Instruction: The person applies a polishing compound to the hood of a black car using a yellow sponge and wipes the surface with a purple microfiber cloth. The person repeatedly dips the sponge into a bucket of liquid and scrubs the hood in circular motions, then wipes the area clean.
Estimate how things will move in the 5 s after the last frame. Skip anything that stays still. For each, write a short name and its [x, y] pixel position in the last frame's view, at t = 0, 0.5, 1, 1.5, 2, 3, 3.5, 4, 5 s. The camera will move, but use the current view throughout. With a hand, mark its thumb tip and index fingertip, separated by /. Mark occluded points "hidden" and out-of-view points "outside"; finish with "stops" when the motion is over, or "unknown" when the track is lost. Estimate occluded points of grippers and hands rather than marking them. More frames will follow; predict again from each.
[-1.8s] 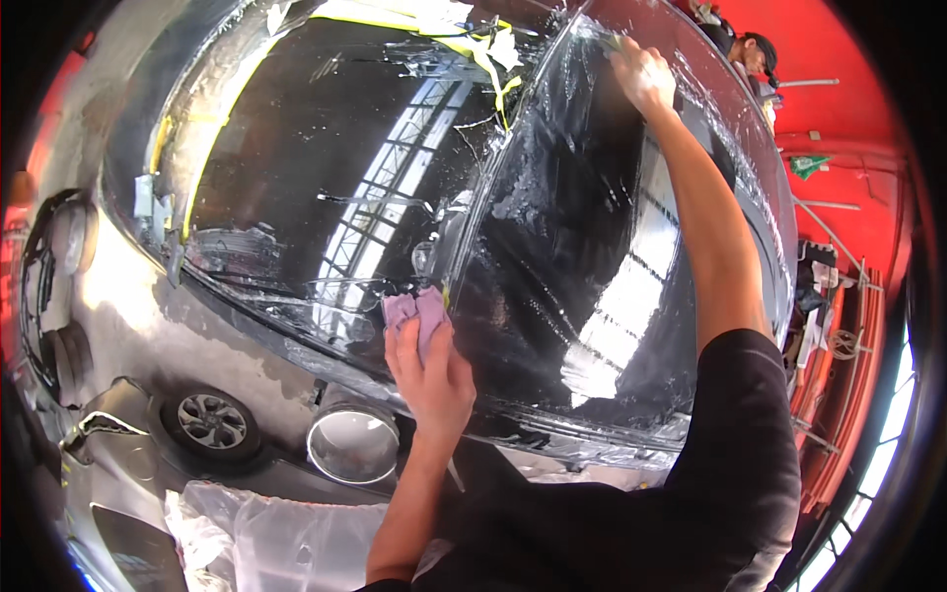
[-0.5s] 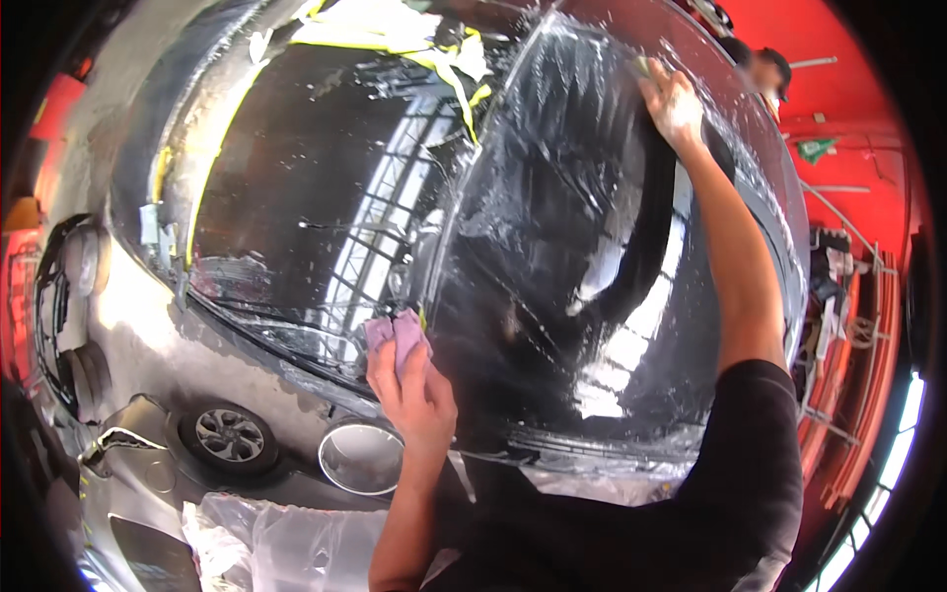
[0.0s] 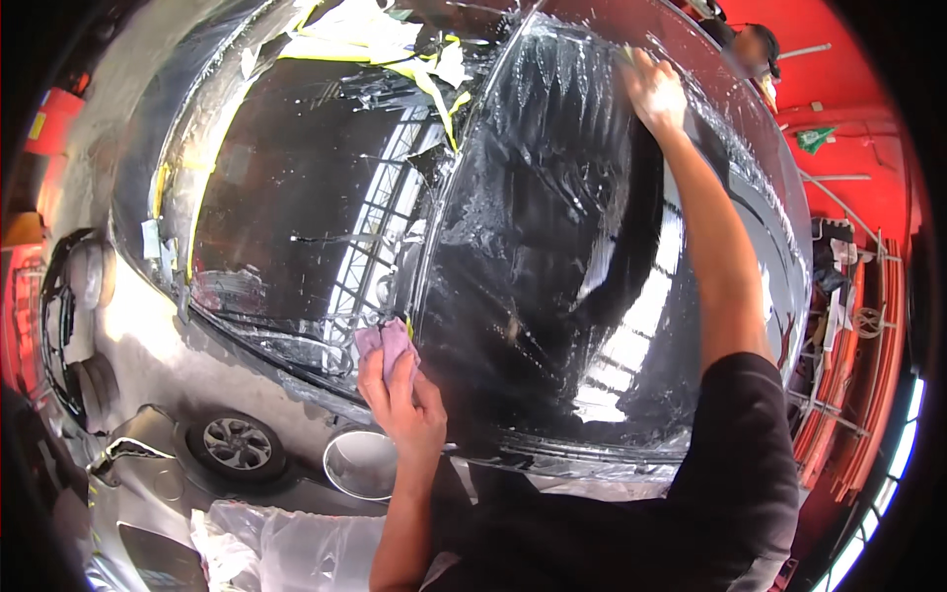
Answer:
olive-green sponge block: [629, 56] [651, 65] [614, 47] [577, 49] [548, 69] [498, 119] [540, 114] [504, 97] [508, 42]
yellow-backed gray sandpaper sheet: hidden hidden hidden hidden hidden [490, 126] [530, 121] [497, 105] hidden
right hand: [631, 78]/[639, 60] [644, 83]/[653, 67] [613, 67]/[620, 51] [577, 75]/[581, 45] [554, 91]/[554, 60] [509, 122]/[499, 82] [543, 122]/[537, 78] [517, 110]/[510, 73] [518, 66]/[513, 37]

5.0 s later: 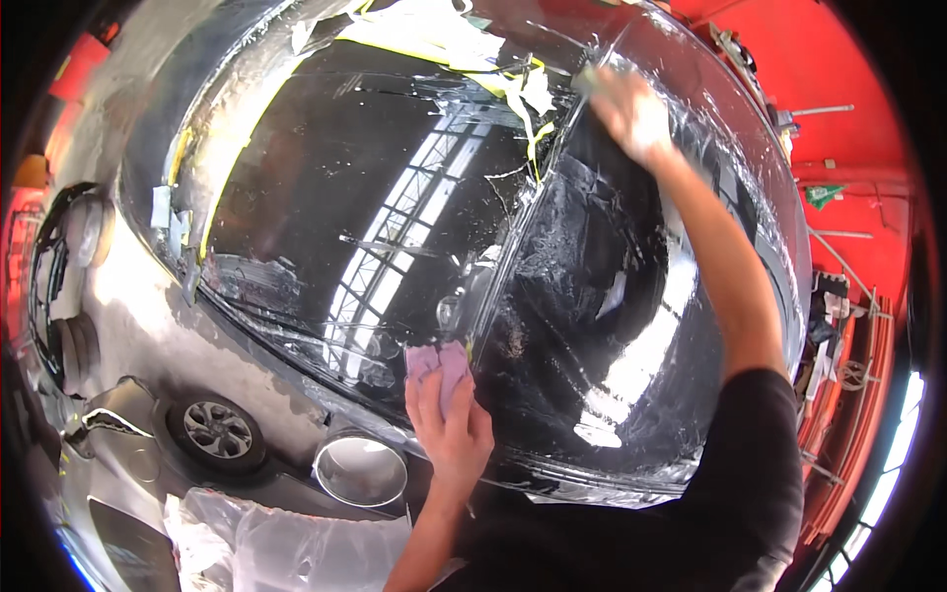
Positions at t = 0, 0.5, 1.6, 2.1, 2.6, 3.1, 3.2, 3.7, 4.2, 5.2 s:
purple microfiber cloth: [438, 366] [441, 367] [437, 365] [429, 365] [425, 366] [426, 368] [430, 364] [430, 363] [437, 352] [634, 455]
olive-green sponge block: [589, 80] [624, 70] [638, 91] [650, 139] [669, 173] [688, 223] [697, 218] [705, 186] [670, 306] [626, 559]
yellow-backed gray sandpaper sheet: hidden hidden hidden [643, 141] [661, 174] [680, 225] [690, 220] [699, 187] [664, 306] [627, 559]
left hand: [467, 398]/[466, 378] [468, 402]/[467, 381] [465, 399]/[466, 377] [453, 398]/[456, 380] [452, 395]/[451, 374] [442, 396]/[440, 374] [443, 396]/[443, 375] [441, 388]/[440, 365] [438, 369]/[442, 351] [630, 582]/[648, 534]
right hand: [594, 106]/[595, 77] [618, 92]/[623, 67] [642, 117]/[652, 92] [658, 157]/[668, 129] [676, 190]/[690, 161] [689, 232]/[705, 200] [697, 231]/[706, 199] [700, 205]/[715, 178] [667, 328]/[678, 286] [645, 534]/[619, 557]

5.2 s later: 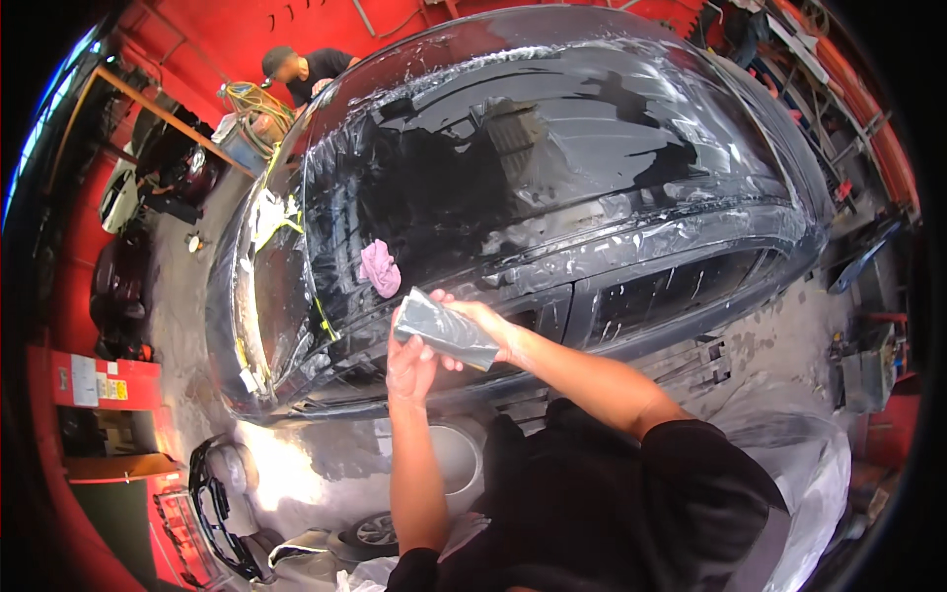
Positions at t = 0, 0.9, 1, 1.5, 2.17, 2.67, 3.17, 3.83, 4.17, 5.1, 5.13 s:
purple microfiber cloth: [379, 268] [379, 268] [379, 268] [379, 268] [374, 264] [387, 271] [689, 191] [537, 256] [366, 326] [455, 298] [480, 285]
olive-green sponge block: [445, 332] [388, 335] [384, 331] [380, 332] [385, 437] [414, 504] [392, 479] [403, 491] [402, 520] [389, 493] [384, 475]
yellow-backed gray sandpaper sheet: [445, 330] [385, 334] [381, 331] [379, 332] [391, 439] [431, 511] [406, 493] [419, 503] [424, 531] [409, 502] [403, 490]
left hand: [416, 337]/[420, 296] [384, 342]/[378, 325] [383, 341]/[378, 324] [378, 337]/[376, 325] [370, 430]/[361, 433] [419, 494]/[406, 499] [398, 474]/[385, 477] [406, 487]/[397, 489] [408, 517]/[398, 523] [396, 490]/[389, 491] [389, 476]/[380, 476]
right hand: [443, 302]/[420, 329] [397, 358]/[388, 317] [393, 355]/[386, 315] [389, 355]/[381, 314] [384, 288]/[370, 258] [388, 288]/[380, 274] [691, 188]/[685, 171] [529, 282]/[528, 253] [380, 347]/[359, 334] [481, 323]/[445, 308] [505, 312]/[469, 295]

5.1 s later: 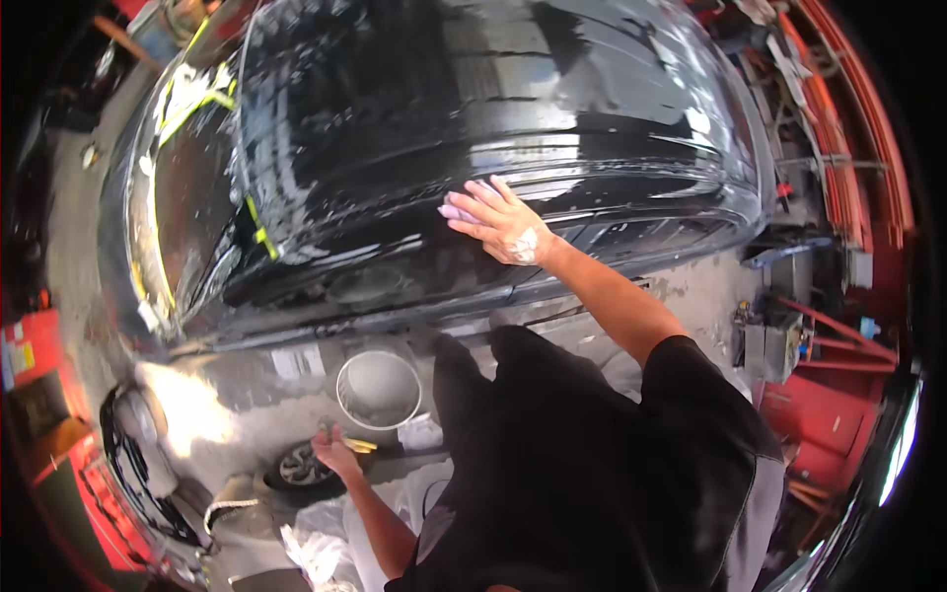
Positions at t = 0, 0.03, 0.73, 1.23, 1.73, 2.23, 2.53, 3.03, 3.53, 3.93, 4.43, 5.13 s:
purple microfiber cloth: [463, 207] [496, 198] [710, 146] [746, 202] [725, 201] [753, 223] [745, 228] [739, 214] [743, 164] [745, 219] [741, 216] [745, 211]
olive-green sponge block: [330, 435] [324, 415] [549, 166] [537, 160] [530, 160] [522, 159] [518, 161] [542, 167] [535, 168] [539, 162] [537, 164] [550, 157]
yellow-backed gray sandpaper sheet: [354, 444] [349, 432] [544, 170] [536, 160] [529, 159] [520, 158] [517, 160] [541, 167] [534, 167] [538, 161] [535, 162] [548, 157]
left hand: [338, 432]/[329, 433] [331, 417]/[320, 417] [557, 175]/[545, 150] [545, 174]/[529, 149] [536, 174]/[525, 146] [528, 174]/[514, 145] [525, 173]/[510, 145] [549, 181]/[533, 154] [542, 180]/[527, 153] [545, 176]/[532, 150] [548, 175]/[526, 151] [555, 169]/[547, 146]
right hand: [483, 242]/[447, 218] [512, 234]/[479, 206] [689, 164]/[696, 138] [747, 199]/[751, 192] [704, 218]/[710, 200] [753, 220]/[758, 208] [752, 221]/[754, 218] [721, 218]/[730, 208] [726, 178]/[727, 160] [748, 211]/[749, 205] [724, 213]/[739, 214] [727, 219]/[740, 203]

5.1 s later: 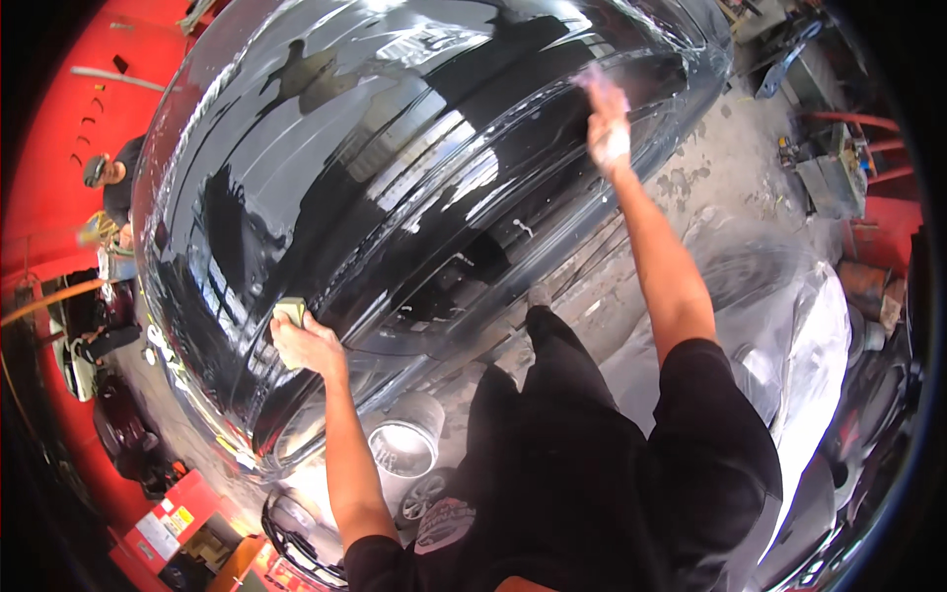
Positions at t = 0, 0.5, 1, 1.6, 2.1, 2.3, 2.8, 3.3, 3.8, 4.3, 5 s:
purple microfiber cloth: [601, 89] [354, 274] [255, 371] [275, 367] [372, 454] [404, 440] [422, 393] [417, 428] [369, 480] [200, 378] [194, 273]
olive-green sponge block: [290, 314] [295, 309] [353, 464] [446, 494] [415, 447] [423, 437] [429, 436] [434, 435] [372, 484] [228, 416] [178, 315]
yellow-backed gray sandpaper sheet: [287, 318] [294, 337] [353, 467] [455, 490] [424, 445] [433, 433] [434, 433] [435, 432] [380, 484] [230, 415] [184, 342]
left hand: [305, 312]/[279, 313] [311, 313]/[285, 311] [357, 460]/[349, 461] [439, 487]/[447, 486] [410, 448]/[415, 450] [416, 436]/[422, 441] [425, 415]/[425, 419] [426, 442]/[429, 438] [372, 488]/[369, 486] [235, 416]/[222, 416] [185, 316]/[174, 309]
right hand: [591, 118]/[588, 82] [378, 306]/[348, 281] [279, 372]/[250, 377] [285, 370]/[266, 375] [366, 448]/[362, 452] [398, 439]/[396, 440] [430, 404]/[425, 397] [412, 429]/[414, 429] [371, 487]/[365, 483] [200, 374]/[188, 370] [204, 284]/[187, 273]

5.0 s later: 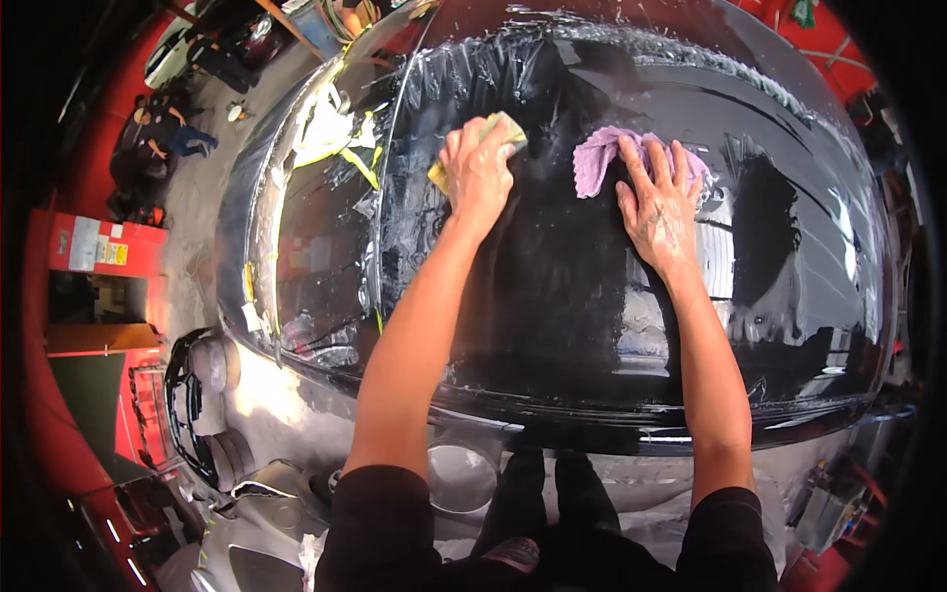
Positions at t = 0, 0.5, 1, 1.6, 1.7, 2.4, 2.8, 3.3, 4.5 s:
purple microfiber cloth: [627, 157] [613, 145] [610, 150] [633, 140] stops
olive-green sponge block: [497, 136] [482, 113] [479, 76] [495, 193] [490, 195] [536, 219] [535, 218] [539, 203] [508, 207]
yellow-backed gray sandpaper sheet: [450, 169] [440, 149] [441, 111] [495, 233] [494, 232] [534, 230] [460, 206] [512, 198] [533, 191]
left hand: [504, 150]/[505, 124] [499, 130]/[492, 108] [494, 88]/[489, 76] [495, 188]/[475, 148] [496, 190]/[468, 150] [508, 189]/[502, 183] [432, 206]/[433, 203] [502, 219]/[490, 184] [491, 203]/[472, 176]
right hand: [624, 185]/[625, 145] [613, 160]/[619, 129] [618, 170]/[614, 134] [613, 156]/[609, 130] [589, 185]/[584, 166] [564, 240]/[542, 187] [552, 248]/[544, 184] [541, 248]/[554, 169] [573, 196]/[550, 166]

